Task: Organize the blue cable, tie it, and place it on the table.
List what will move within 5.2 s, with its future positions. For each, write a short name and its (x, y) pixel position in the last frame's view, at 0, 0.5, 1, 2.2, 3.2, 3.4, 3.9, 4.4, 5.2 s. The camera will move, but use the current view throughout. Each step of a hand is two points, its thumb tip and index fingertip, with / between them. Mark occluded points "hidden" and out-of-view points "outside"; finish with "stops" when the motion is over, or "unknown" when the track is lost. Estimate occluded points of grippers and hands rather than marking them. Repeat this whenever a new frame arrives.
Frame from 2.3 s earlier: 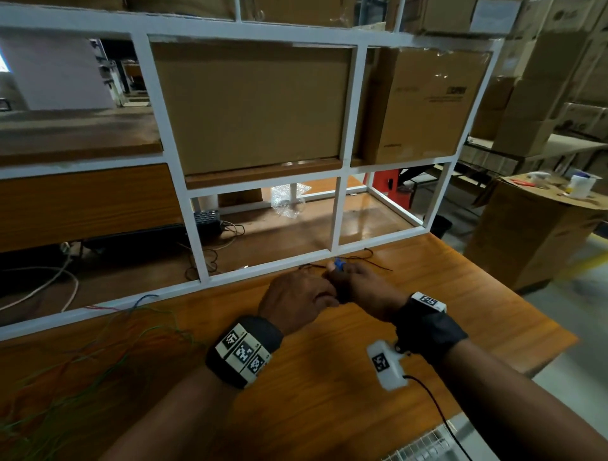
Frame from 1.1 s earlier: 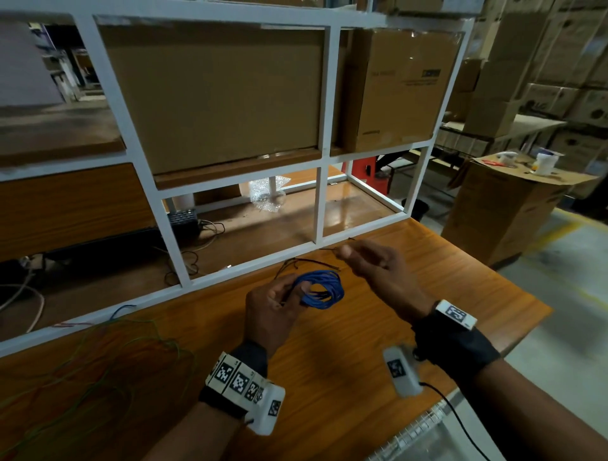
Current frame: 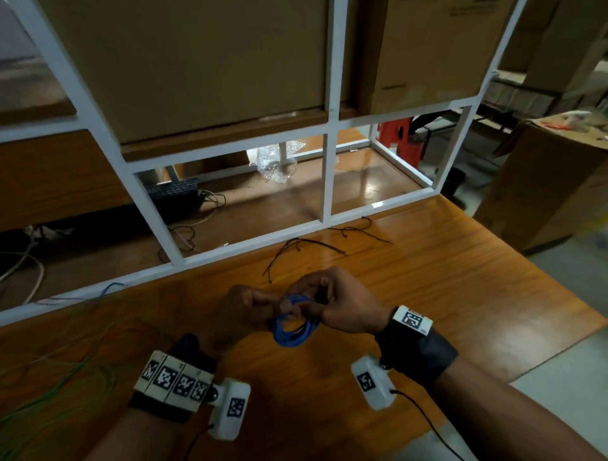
coiled blue cable: (295, 322) (288, 267) (324, 248) (287, 252) (297, 252) (294, 253) (307, 264) stops
black zip tie: (360, 230) (360, 230) (356, 229) (329, 250) (304, 253) (302, 252) (307, 246) (309, 242) (309, 241)
left hand: (294, 307)/(294, 307) (280, 255)/(285, 257) (316, 237)/(316, 238) (281, 246)/(276, 246) (288, 245)/(284, 242) (285, 244)/(281, 242) (300, 249)/(301, 242) (302, 249)/(304, 245) (306, 253)/(308, 253)
right hand: (296, 305)/(288, 297) (345, 250)/(344, 251) (359, 223)/(361, 222) (348, 249)/(347, 253) (320, 255)/(326, 250) (328, 266)/(331, 252) (317, 243)/(318, 239) (314, 236)/(314, 229) (318, 239)/(316, 234)

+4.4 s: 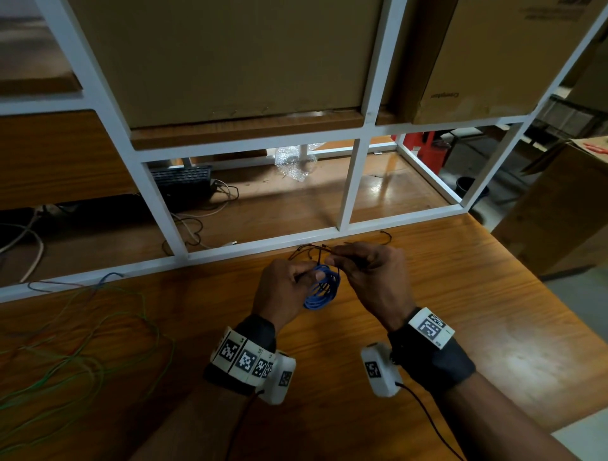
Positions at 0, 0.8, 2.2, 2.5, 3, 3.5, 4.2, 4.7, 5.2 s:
coiled blue cable: (322, 287) (323, 291) (332, 283) (338, 290) (328, 293) (348, 308) (380, 290) (449, 233) (442, 235)
black zip tie: (328, 261) (327, 260) (336, 252) (349, 241) (344, 248) (363, 249) (369, 249) (455, 205) (449, 209)
left hand: (319, 269)/(321, 263) (323, 274)/(325, 273) (334, 267)/(335, 241) (339, 274)/(342, 255) (328, 277)/(329, 260) (347, 287)/(349, 275) (368, 272)/(370, 270) (369, 279)/(368, 274) (306, 301)/(303, 298)
right hand: (335, 258)/(335, 250) (339, 262)/(338, 256) (344, 237)/(342, 242) (368, 200)/(360, 206) (362, 276)/(347, 249) (355, 251)/(356, 264) (391, 280)/(382, 280) (454, 229)/(459, 235) (378, 249)/(385, 277)

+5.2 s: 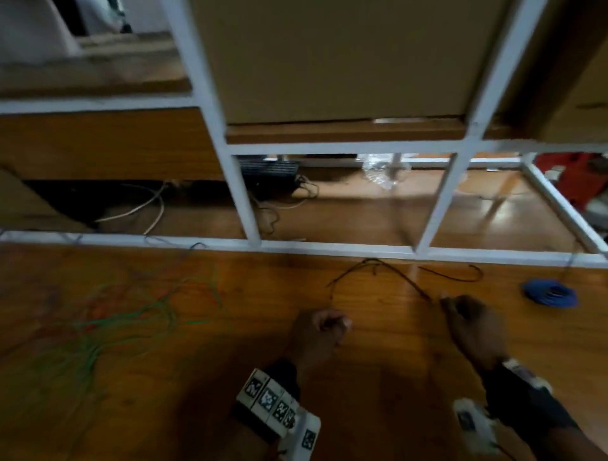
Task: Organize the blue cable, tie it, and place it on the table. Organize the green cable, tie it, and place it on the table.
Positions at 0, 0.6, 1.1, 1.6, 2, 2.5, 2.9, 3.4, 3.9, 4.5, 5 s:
thin green cable: (109, 333) (109, 333) (109, 333) outside (34, 348) outside (6, 368) outside outside outside outside
left hand: (350, 320)/(349, 316) (68, 352)/(71, 346) (22, 410)/(29, 396) (71, 328)/(72, 329) (59, 312)/(54, 262) (28, 285)/(27, 283) (32, 295)/(60, 257) outside/(4, 262) (44, 318)/(46, 244) outside outside
right hand: (451, 288)/(453, 321) (167, 379)/(162, 358) (164, 356)/(158, 362) (83, 333)/(91, 331) (156, 309)/(155, 324) (125, 341)/(135, 336) (124, 313)/(132, 324) (126, 341)/(133, 347) (103, 288)/(102, 293) (57, 294)/(89, 248) (115, 272)/(130, 268)

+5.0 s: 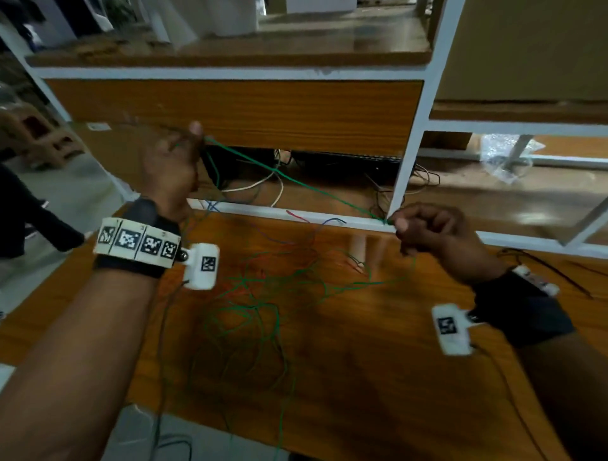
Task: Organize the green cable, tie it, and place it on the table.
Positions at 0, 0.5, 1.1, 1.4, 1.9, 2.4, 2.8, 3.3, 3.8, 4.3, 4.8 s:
thin green cable: (266, 285) (299, 285) (283, 298) (328, 288) (328, 286) (275, 293) (291, 295) (285, 293) (305, 308) (307, 306) (309, 283)
left hand: (195, 115)/(204, 146) (344, 209)/(344, 194) (241, 180)/(232, 180) (377, 244)/(372, 224) (375, 246)/(359, 236) (216, 137)/(226, 144) (320, 235)/(314, 207) (279, 261)/(283, 267) (380, 277)/(380, 284) (334, 280)/(340, 279) (303, 266)/(301, 271)
right hand: (396, 223)/(392, 223) (363, 209)/(366, 226) (410, 230)/(403, 239) (373, 236)/(368, 241) (379, 241)/(368, 247) (384, 252)/(379, 273) (367, 251)/(367, 270) (470, 273)/(473, 294) (403, 280)/(399, 295) (431, 315)/(435, 270) (503, 255)/(495, 279)

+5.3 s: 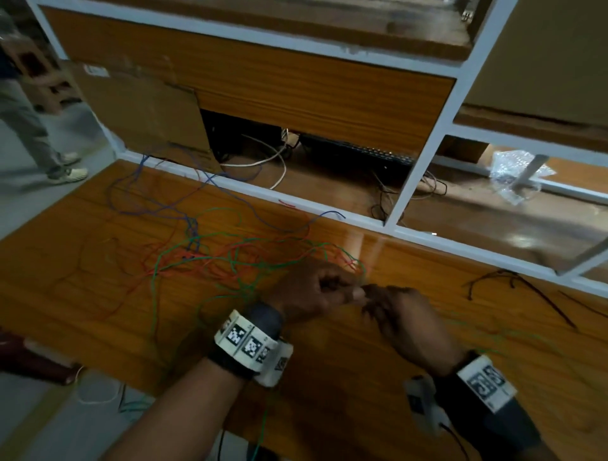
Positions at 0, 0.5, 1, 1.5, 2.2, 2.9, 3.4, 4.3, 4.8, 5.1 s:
thin green cable: (261, 290) (256, 303) (257, 298) (264, 314) (266, 310) (262, 309) (294, 288) (366, 264) (401, 306) (442, 297)
left hand: (355, 296)/(351, 296) (259, 264)/(256, 268) (261, 262)/(261, 261) (308, 279)/(308, 276) (289, 274)/(291, 271) (278, 278)/(280, 275) (263, 284)/(266, 281) (308, 281)/(310, 280) (287, 280)/(288, 279) (336, 294)/(340, 292)
right hand: (367, 305)/(353, 300) (425, 304)/(430, 268) (377, 264)/(363, 268) (331, 290)/(309, 285) (319, 281)/(296, 277) (322, 274)/(307, 283) (346, 304)/(353, 238) (325, 298)/(324, 304) (455, 263)/(461, 235) (359, 301)/(350, 302)

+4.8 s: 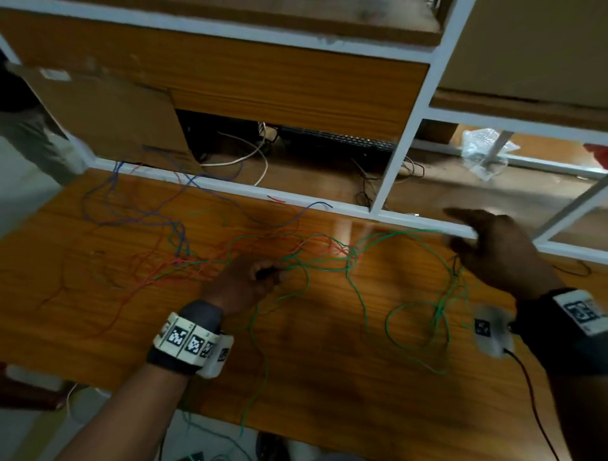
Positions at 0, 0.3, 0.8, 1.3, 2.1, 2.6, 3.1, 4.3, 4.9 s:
thin green cable: (399, 285) (436, 273) (410, 306) (445, 295) (502, 335) (563, 370) (600, 408) (564, 388) (496, 343)
left hand: (288, 273)/(288, 273) (337, 281)/(341, 279) (346, 278)/(345, 246) (392, 268)/(401, 270) (441, 249)/(438, 245) (444, 299)/(442, 317) outside outside (517, 305)/(510, 305)
right hand: (443, 240)/(447, 213) (359, 285)/(350, 287) (426, 247)/(416, 257) (531, 189)/(517, 199) (472, 365)/(458, 387) outside outside outside (569, 316)/(539, 311)

